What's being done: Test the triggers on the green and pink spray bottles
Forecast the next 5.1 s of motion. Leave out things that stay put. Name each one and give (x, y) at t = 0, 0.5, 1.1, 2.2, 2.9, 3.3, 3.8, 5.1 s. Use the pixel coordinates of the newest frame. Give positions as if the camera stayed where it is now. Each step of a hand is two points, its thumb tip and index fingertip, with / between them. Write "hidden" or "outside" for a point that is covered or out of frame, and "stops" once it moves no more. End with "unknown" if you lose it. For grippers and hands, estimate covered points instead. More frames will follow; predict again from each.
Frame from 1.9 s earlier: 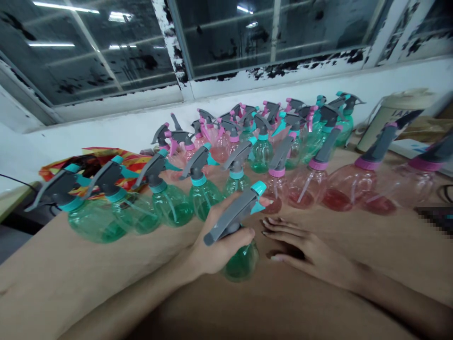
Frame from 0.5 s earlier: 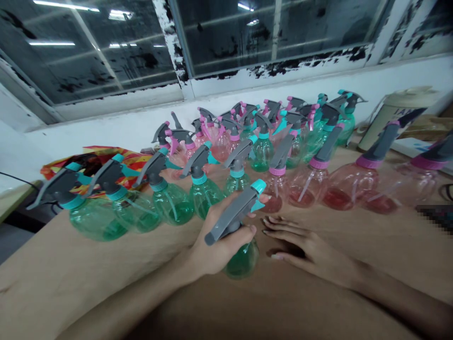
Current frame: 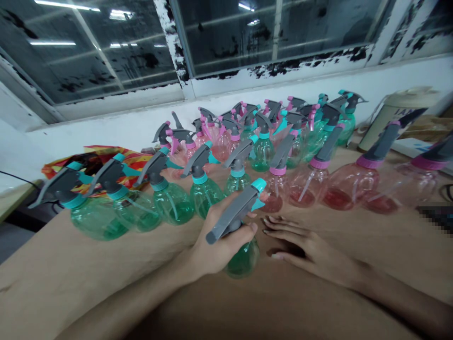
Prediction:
green spray bottle: (240, 238) (239, 239) hidden (81, 316) (33, 248) (56, 232) (57, 232) (52, 221)
green spray bottle: (89, 209) (89, 209) (89, 209) (89, 209) (91, 225) (96, 222) (94, 223) (174, 304)
left hand: (256, 225)/(258, 206) (254, 226)/(253, 220) unknown
right hand: (277, 259)/(263, 228) (278, 258)/(264, 229) (274, 257)/(263, 230) (185, 266)/(191, 251) (59, 234)/(101, 204) (65, 225)/(95, 212) (64, 224)/(94, 214) outside/(202, 289)

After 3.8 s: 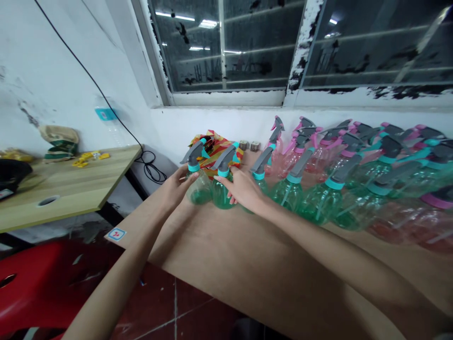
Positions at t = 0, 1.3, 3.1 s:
green spray bottle: (198, 180) (198, 169) (198, 169)
green spray bottle: (223, 183) (360, 272) outside
left hand: (199, 173)/(197, 167) (196, 185)/(180, 166) outside
right hand: (215, 177)/(222, 176) (405, 292)/(377, 272) (401, 275)/(374, 251)

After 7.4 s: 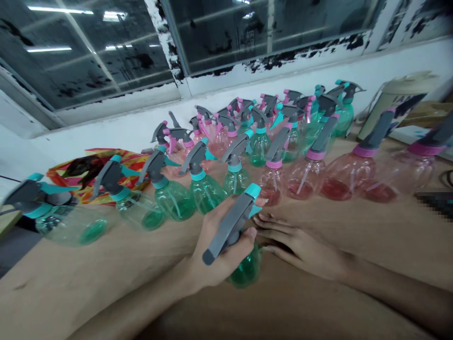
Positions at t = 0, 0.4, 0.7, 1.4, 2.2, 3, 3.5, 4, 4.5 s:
green spray bottle: (242, 247) (242, 247) (241, 249) (242, 250) (108, 295) (102, 236) (100, 217) (96, 213) (96, 213)
left hand: (254, 231)/(264, 209) (254, 231)/(265, 210) (253, 229)/(260, 219) (263, 245)/(248, 195) (111, 285)/(111, 255) unknown
right hand: (269, 250)/(253, 233) (269, 250)/(253, 232) (268, 250)/(253, 233) (268, 248)/(253, 231) (270, 250)/(257, 235) (277, 250)/(261, 237) (275, 250)/(258, 236) (267, 254)/(258, 242) (269, 252)/(257, 237)

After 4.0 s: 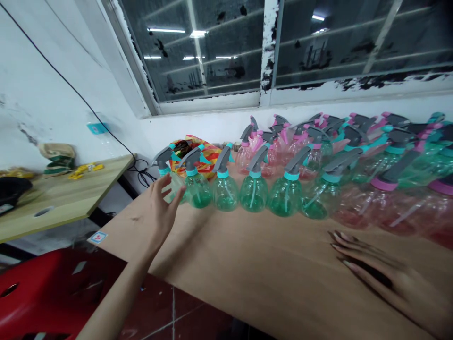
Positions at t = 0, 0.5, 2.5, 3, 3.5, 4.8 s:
green spray bottle: (224, 184) (224, 183) (352, 245) (348, 238) (348, 239) (347, 233)
left hand: (187, 187)/(175, 175) (230, 188)/(220, 173) (370, 235)/(368, 231) (367, 227)/(373, 211) (360, 227)/(376, 211) (359, 217)/(366, 203)
right hand: (357, 266)/(339, 252) (350, 267)/(332, 247) (359, 270)/(338, 247) (362, 272)/(340, 246) (364, 274)/(343, 246) (365, 277)/(343, 253)

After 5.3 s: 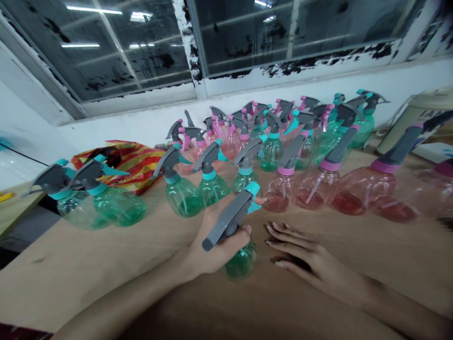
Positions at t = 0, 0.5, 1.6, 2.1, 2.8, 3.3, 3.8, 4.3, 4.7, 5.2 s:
green spray bottle: (239, 241) (235, 240) (234, 240) (234, 239) (234, 241) (233, 240) (234, 244) (225, 247) (142, 238) (144, 203)
left hand: (247, 226)/(260, 213) (247, 226)/(258, 217) (247, 223)/(254, 218) (248, 222)/(262, 205) (246, 227)/(255, 220) (250, 224)/(257, 213) (258, 245)/(248, 200) (237, 262)/(225, 225) (147, 243)/(138, 228) (149, 207)/(137, 194)

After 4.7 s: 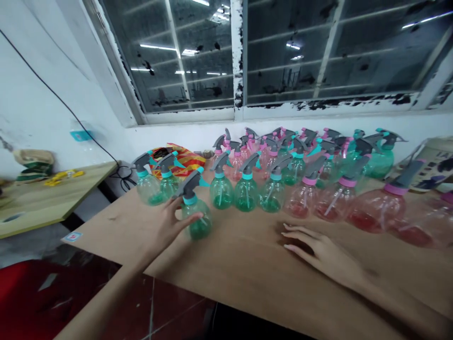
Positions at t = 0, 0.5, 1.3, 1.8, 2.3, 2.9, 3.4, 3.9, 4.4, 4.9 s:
green spray bottle: (195, 210) (194, 188) (196, 182) stops
green spray bottle: (220, 184) (220, 184) (221, 186) (214, 203) (225, 265) (272, 229) (281, 221) stops
left hand: (202, 211)/(193, 202) (199, 190)/(191, 180) (189, 193)/(178, 177) (195, 215)/(190, 200) (243, 239)/(245, 216) (281, 212)/(292, 197) (289, 210)/(292, 209) (292, 208)/(298, 206) (295, 209)/(303, 200) (294, 207)/(302, 199)
right hand: (290, 246)/(282, 236) (232, 206)/(237, 194) (213, 188)/(226, 182) (204, 207)/(224, 199) (210, 286)/(236, 254) (302, 254)/(296, 233) (293, 248)/(284, 226) (296, 247)/(285, 227) stops

